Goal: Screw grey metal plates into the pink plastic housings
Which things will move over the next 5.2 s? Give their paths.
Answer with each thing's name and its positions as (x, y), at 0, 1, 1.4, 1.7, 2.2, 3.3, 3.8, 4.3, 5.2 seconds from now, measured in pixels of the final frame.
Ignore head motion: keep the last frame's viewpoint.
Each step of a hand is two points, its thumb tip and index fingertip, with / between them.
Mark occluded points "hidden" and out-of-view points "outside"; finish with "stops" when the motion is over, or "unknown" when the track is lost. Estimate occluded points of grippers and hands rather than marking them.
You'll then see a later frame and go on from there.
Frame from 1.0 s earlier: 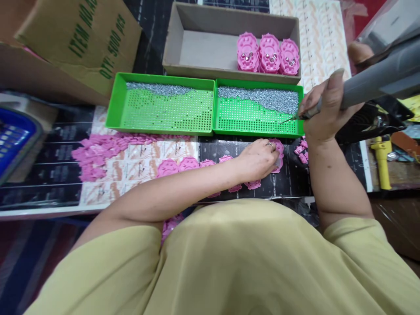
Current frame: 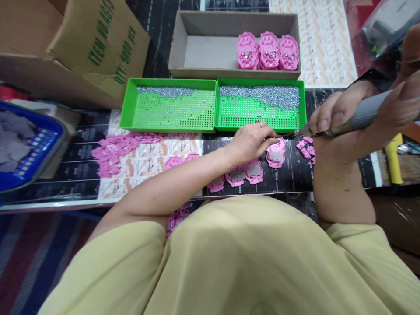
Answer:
grey electric screwdriver: (371, 112) (375, 126) (375, 129) (376, 130) (381, 130) hidden hidden hidden (378, 141)
left hand: (277, 139)/(274, 139) (274, 156)/(267, 154) (276, 158)/(272, 158) (276, 156)/(274, 157) (278, 155)/(274, 158) (278, 156)/(273, 159) (277, 156)/(273, 159) (285, 165)/(274, 161) (278, 165)/(271, 161)
right hand: (412, 87)/outside (343, 123)/(352, 92) (344, 124)/(352, 97) (340, 126)/(344, 99) (334, 120)/(351, 101) unknown

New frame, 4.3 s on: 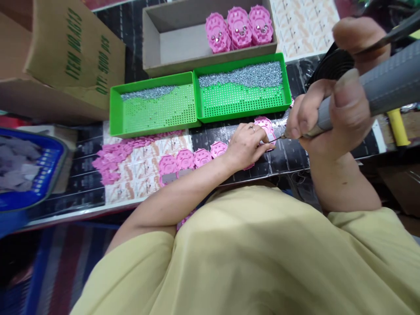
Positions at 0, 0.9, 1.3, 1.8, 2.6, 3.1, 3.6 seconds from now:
grey electric screwdriver: hidden (342, 83) (346, 88) (351, 96) (329, 90) hidden hidden
left hand: (275, 146)/(264, 144) (269, 147)/(262, 144) (270, 149)/(265, 146) (274, 148)/(264, 146) (270, 153)/(268, 132) (270, 149)/(265, 136) (271, 148)/(268, 131)

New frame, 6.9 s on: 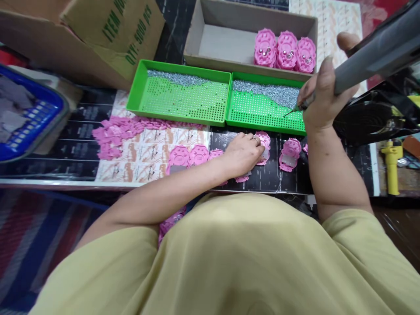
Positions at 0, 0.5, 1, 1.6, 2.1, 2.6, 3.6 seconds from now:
grey electric screwdriver: (361, 67) (348, 65) (351, 121) (348, 129) (356, 141) (349, 129) (349, 122)
right hand: (325, 63)/(337, 43) (315, 58)/(318, 48) (328, 117)/(339, 85) (326, 121)/(339, 95) (335, 138)/(346, 103) (312, 120)/(316, 91) (310, 114)/(319, 85)

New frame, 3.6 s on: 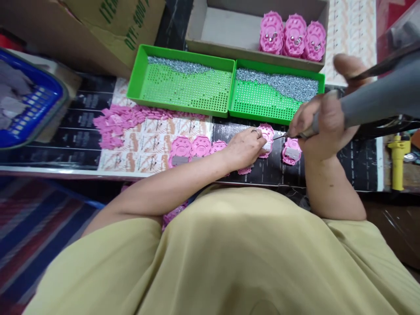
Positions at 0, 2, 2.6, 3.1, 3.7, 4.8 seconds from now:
grey electric screwdriver: (364, 105) (367, 34) (354, 33) (352, 66) (348, 119) (356, 122)
right hand: (322, 97)/(334, 64) (326, 31)/(334, 8) (311, 39)/(318, 31) unknown

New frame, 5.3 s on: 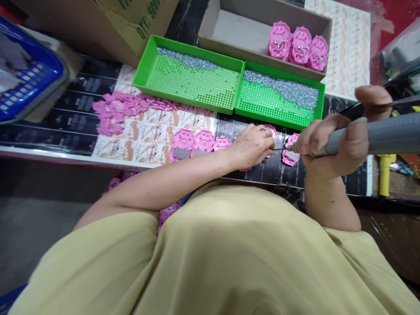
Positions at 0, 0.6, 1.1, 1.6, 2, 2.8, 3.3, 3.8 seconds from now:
grey electric screwdriver: (374, 136) (349, 123) (344, 125) (381, 70) (361, 49) (354, 48) (351, 78) (347, 113)
left hand: (272, 151)/(270, 149) (265, 157)/(267, 141) (266, 156)/(265, 143) (266, 157)/(263, 143) (265, 157)/(266, 139) (263, 156)/(264, 140) (268, 155)/(268, 140) (268, 154)/(272, 135)
right hand: (350, 124)/(364, 100) (308, 119)/(316, 101) (300, 120)/(305, 110) (345, 53)/(353, 36) (320, 50)/(329, 33) (319, 47)/(320, 46) unknown

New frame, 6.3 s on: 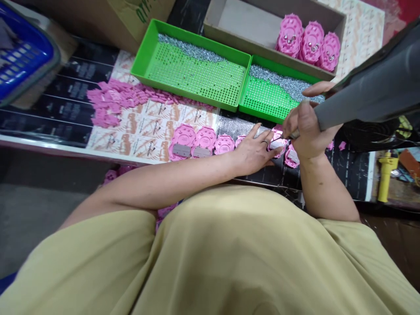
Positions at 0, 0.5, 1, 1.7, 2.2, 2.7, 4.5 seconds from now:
grey electric screwdriver: (351, 103) (356, 121) (360, 137) hidden hidden (376, 90) (336, 107)
pink plastic housing with grey plate: (244, 147) (244, 147) (248, 157) (251, 159) (250, 157) (255, 138) (252, 136)
left hand: (272, 162)/(282, 148) (264, 136)/(270, 132) (252, 165)/(247, 155) (247, 159)/(248, 153) (244, 162)/(244, 158) (250, 144)/(249, 145) (252, 145)/(251, 146)

